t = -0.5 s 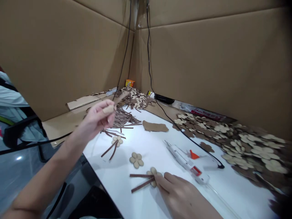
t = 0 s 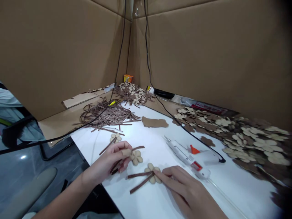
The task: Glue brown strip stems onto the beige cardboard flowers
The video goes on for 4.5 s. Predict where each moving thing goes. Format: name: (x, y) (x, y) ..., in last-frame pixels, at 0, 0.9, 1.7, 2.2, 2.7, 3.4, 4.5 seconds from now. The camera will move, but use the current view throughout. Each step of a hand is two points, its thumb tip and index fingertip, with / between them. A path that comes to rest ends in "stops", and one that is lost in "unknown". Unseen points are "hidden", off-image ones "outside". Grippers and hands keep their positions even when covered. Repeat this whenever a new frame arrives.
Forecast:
thin brown strip: (129, 152) (126, 158) (146, 161) (154, 164) (154, 163) (153, 162) (144, 166)
left hand: (133, 150)/(130, 155) (132, 151)/(130, 153) (152, 157)/(147, 157) (153, 157)/(152, 156) (135, 158)/(136, 138) (157, 160)/(156, 165) (132, 173)/(152, 164)
right hand: (171, 180)/(152, 171) (168, 176)/(160, 170) (154, 179)/(149, 168) (158, 170)/(151, 179) (155, 168)/(152, 157) (158, 160)/(155, 158) (152, 172)/(150, 179)

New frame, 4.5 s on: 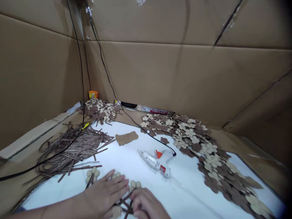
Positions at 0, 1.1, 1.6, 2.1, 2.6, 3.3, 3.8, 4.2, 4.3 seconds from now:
thin brown strip: (127, 198) (132, 161) (133, 162) (135, 167) (136, 163) (138, 160) (135, 156) stops
left hand: (118, 210)/(133, 189) (134, 164)/(135, 167) (137, 164)/(137, 172) (138, 162)/(141, 174) (139, 167)/(141, 171) (141, 169)/(142, 173) (135, 159)/(138, 155) (139, 157)/(138, 166) (138, 157)/(138, 165)
right hand: (134, 204)/(134, 210) (134, 158)/(134, 161) (134, 159)/(134, 162) (135, 157)/(137, 162) (137, 154)/(137, 157) (141, 149)/(142, 154) (139, 151)/(140, 156) (138, 151)/(138, 160) (138, 151)/(137, 159)

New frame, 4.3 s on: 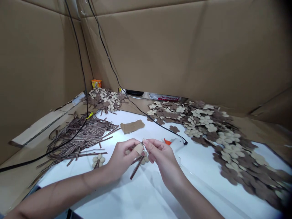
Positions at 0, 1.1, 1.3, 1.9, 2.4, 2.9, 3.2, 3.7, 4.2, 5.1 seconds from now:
thin brown strip: (139, 144) (136, 144) (134, 144) (124, 141) (118, 145) (116, 154) hidden hidden hidden hidden
white hot glue gun with orange trigger: (168, 148) (168, 148) (168, 148) (168, 148) (167, 152) (167, 155) (168, 152) (156, 156) stops
left hand: (143, 145)/(143, 154) (138, 148)/(138, 154) (137, 145)/(137, 152) (128, 144)/(130, 140) (123, 141)/(123, 146) (125, 154)/(125, 160) (124, 163)/(130, 165) (124, 162)/(129, 166) stops
right hand: (143, 139)/(142, 147) (140, 141)/(141, 146) (140, 140)/(140, 145) (131, 139)/(130, 143) (150, 138)/(145, 140) (180, 149)/(166, 146) (170, 152)/(163, 148) (164, 155)/(158, 153) stops

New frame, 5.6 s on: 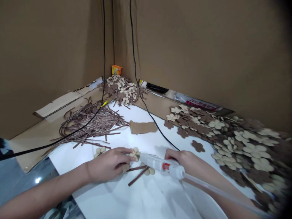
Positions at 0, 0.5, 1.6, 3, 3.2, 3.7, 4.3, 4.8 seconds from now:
thin brown strip: hidden hidden (125, 157) (125, 151) (124, 151) (127, 151) (130, 153) (130, 154)
white hot glue gun with orange trigger: (162, 165) (197, 167) (187, 167) stops
left hand: (125, 164)/(136, 166) (125, 162)/(136, 166) (138, 158)/(133, 162) (136, 153)/(133, 157) (132, 153)/(129, 156) (131, 155)/(128, 159) (131, 158)/(128, 161) (131, 158)/(128, 162)
right hand: (174, 166)/(167, 165) (222, 177)/(203, 158) (140, 151)/(139, 159) (137, 149)/(136, 156) (138, 148)/(136, 153) (137, 149)/(135, 154) (138, 152)/(136, 155) (140, 151)/(138, 152)

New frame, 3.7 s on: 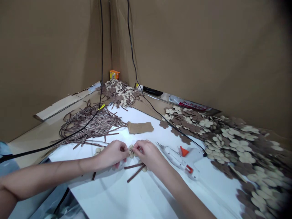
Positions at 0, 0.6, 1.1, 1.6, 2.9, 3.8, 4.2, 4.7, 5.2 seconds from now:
left hand: (130, 153)/(127, 158) (130, 156)/(126, 160) (130, 156)/(127, 160) (130, 156)/(127, 161) (127, 159)/(134, 154) (125, 159)/(133, 152) (126, 159)/(131, 152) (127, 160)/(134, 151) (129, 165)/(134, 152)
right hand: (135, 148)/(133, 152) (136, 151)/(134, 154) (137, 150)/(136, 151) (144, 148)/(138, 147) (151, 159)/(132, 154) (156, 164)/(140, 154) (149, 160)/(133, 151) (147, 160)/(133, 152) (168, 172)/(148, 160)

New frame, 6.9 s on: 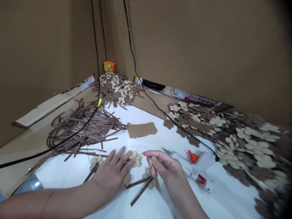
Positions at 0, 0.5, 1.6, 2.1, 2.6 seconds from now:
left hand: (129, 175)/(134, 161) (122, 169)/(135, 158) (126, 174)/(133, 159) (118, 168)/(131, 159) (120, 167)/(134, 159)
right hand: (150, 155)/(142, 156) (142, 156)/(135, 159) unknown

